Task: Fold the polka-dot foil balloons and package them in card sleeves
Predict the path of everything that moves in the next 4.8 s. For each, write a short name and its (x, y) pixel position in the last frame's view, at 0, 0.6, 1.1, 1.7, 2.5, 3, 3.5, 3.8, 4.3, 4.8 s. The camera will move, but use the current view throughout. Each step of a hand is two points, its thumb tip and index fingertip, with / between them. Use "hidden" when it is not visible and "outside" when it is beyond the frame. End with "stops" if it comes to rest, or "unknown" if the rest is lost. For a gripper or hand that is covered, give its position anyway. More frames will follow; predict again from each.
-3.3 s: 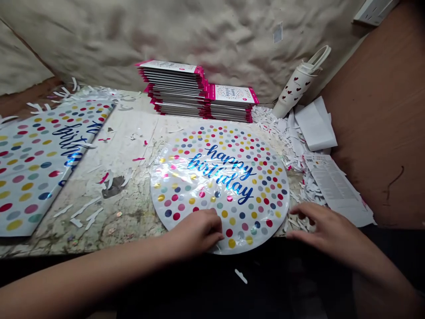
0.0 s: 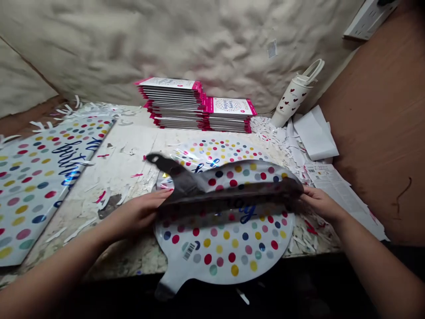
polka-dot happy birthday foil balloon: (226, 184) (223, 161) (222, 168) (222, 168) (218, 168) (221, 163) (192, 159) (190, 163) (205, 145) (198, 208)
left hand: (159, 211)/(176, 205) (167, 182)/(166, 183) (160, 178)/(155, 179) (190, 203)/(188, 181) (219, 208)/(212, 182) (233, 213)/(217, 182) unknown
right hand: (294, 195)/(287, 198) (287, 174)/(286, 181) (280, 180)/(285, 186) (295, 188)/(293, 188) (276, 207)/(278, 190) (288, 165)/(298, 150) (167, 208)/(156, 183) (182, 199)/(174, 186) (222, 153)/(217, 147) (226, 226)/(213, 225)

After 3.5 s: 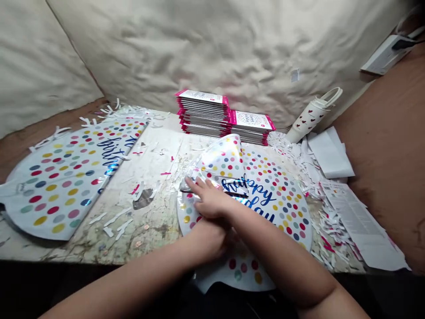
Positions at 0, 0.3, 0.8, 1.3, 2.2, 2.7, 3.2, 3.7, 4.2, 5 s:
polka-dot happy birthday foil balloon: (219, 163) (217, 166) (234, 152) (225, 208) (232, 198) (231, 199) (234, 198) (243, 228) (247, 205) (241, 205)
right hand: (195, 205)/(186, 181) (207, 199)/(200, 185) (249, 160)/(243, 154) (251, 228)/(239, 225) (257, 199)/(257, 202) (261, 207)/(258, 197) (262, 230)/(251, 216) (267, 235)/(267, 206) (257, 213)/(253, 217) (248, 197)/(249, 202)

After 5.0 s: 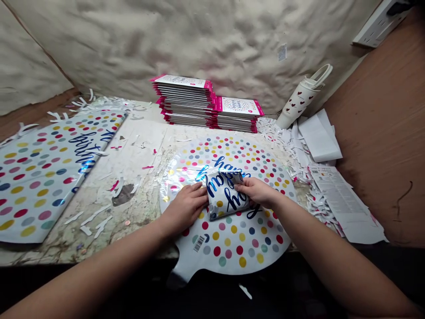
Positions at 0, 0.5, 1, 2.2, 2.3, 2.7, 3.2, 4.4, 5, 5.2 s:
polka-dot happy birthday foil balloon: (226, 195) (226, 196) (219, 194) (250, 266) (255, 278) (246, 209) hidden hidden hidden hidden
white and pink card sleeve: (344, 202) (344, 202) (344, 202) (300, 147) (233, 197) (207, 214) (221, 230) (226, 221) (241, 186) (240, 214)
left hand: (207, 204)/(214, 201) (217, 212)/(215, 190) (211, 206)/(204, 184) unknown
right hand: (233, 186)/(234, 191) (228, 185)/(231, 191) (215, 191)/(220, 173) (315, 199)/(309, 184) (266, 217)/(253, 206) (259, 214)/(254, 212) unknown

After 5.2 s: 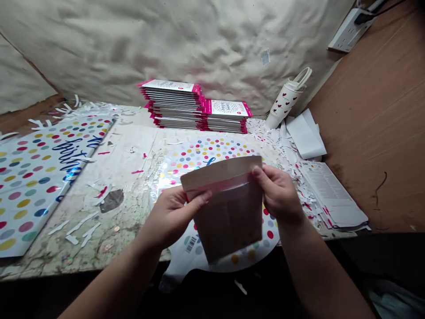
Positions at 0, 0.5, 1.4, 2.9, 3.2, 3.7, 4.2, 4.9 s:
white and pink card sleeve: (227, 211) (231, 225) (239, 235) (206, 193) (206, 191) (202, 190) (209, 186) (249, 164)
left hand: (211, 199)/(213, 198) (217, 211)/(211, 230) (222, 215)/(220, 229) (204, 232)/(204, 232) (201, 215)/(191, 208) (197, 215)/(202, 222) (197, 209)/(202, 219) (204, 200)/(195, 150)
right hand: (253, 172)/(246, 178) (222, 208)/(219, 210) (229, 211)/(226, 217) (223, 229)/(220, 230) (218, 220)/(213, 210) (214, 221)/(204, 210) (209, 223)/(199, 210) (258, 174)/(253, 163)

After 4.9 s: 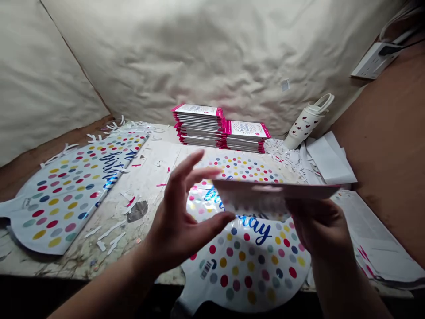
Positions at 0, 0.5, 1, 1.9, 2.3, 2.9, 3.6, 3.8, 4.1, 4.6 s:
polka-dot happy birthday foil balloon: (242, 226) (242, 226) (238, 209) (240, 217) (238, 212) (236, 221) (236, 215) (235, 214) (237, 219) (236, 204)
white and pink card sleeve: (276, 193) (197, 108) stops
left hand: (230, 227)/(224, 175) (193, 112)/(198, 107) (241, 290)/(241, 278) (233, 261)/(231, 259) (194, 249)/(205, 222) (173, 277)/(184, 284) (186, 248)/(196, 217) (163, 214)/(171, 193) (177, 243)/(194, 217) (181, 214)/(190, 213)
right hand: (285, 204)/(280, 193) (304, 209)/(304, 197) (284, 291)/(261, 271) (242, 258)/(240, 266) (262, 241)/(258, 251) (299, 274)/(276, 256) (296, 259)/(285, 247) (294, 266)/(281, 254) (292, 266)/(281, 250) (301, 236)/(290, 234)

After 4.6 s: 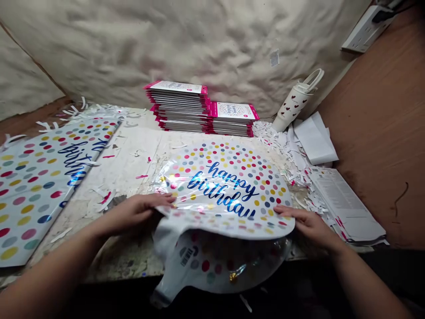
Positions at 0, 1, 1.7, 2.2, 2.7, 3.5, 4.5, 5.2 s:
polka-dot happy birthday foil balloon: (224, 191) (222, 171) (217, 169) (193, 164) (198, 163) (207, 221) (207, 198) (209, 204)
left hand: (165, 205)/(176, 204) (191, 210)/(189, 187) (236, 213)/(226, 184) (187, 213)/(194, 208) (173, 200)/(170, 191) (211, 199)/(223, 189) (216, 241)/(214, 208) (201, 228)/(206, 206)
right hand: (288, 214)/(278, 213) (240, 199)/(248, 182) (258, 167)/(273, 154) (187, 198)/(174, 176) (183, 176)/(183, 178) (233, 237)/(219, 236) (239, 191)/(240, 197) (229, 235)/(216, 232)

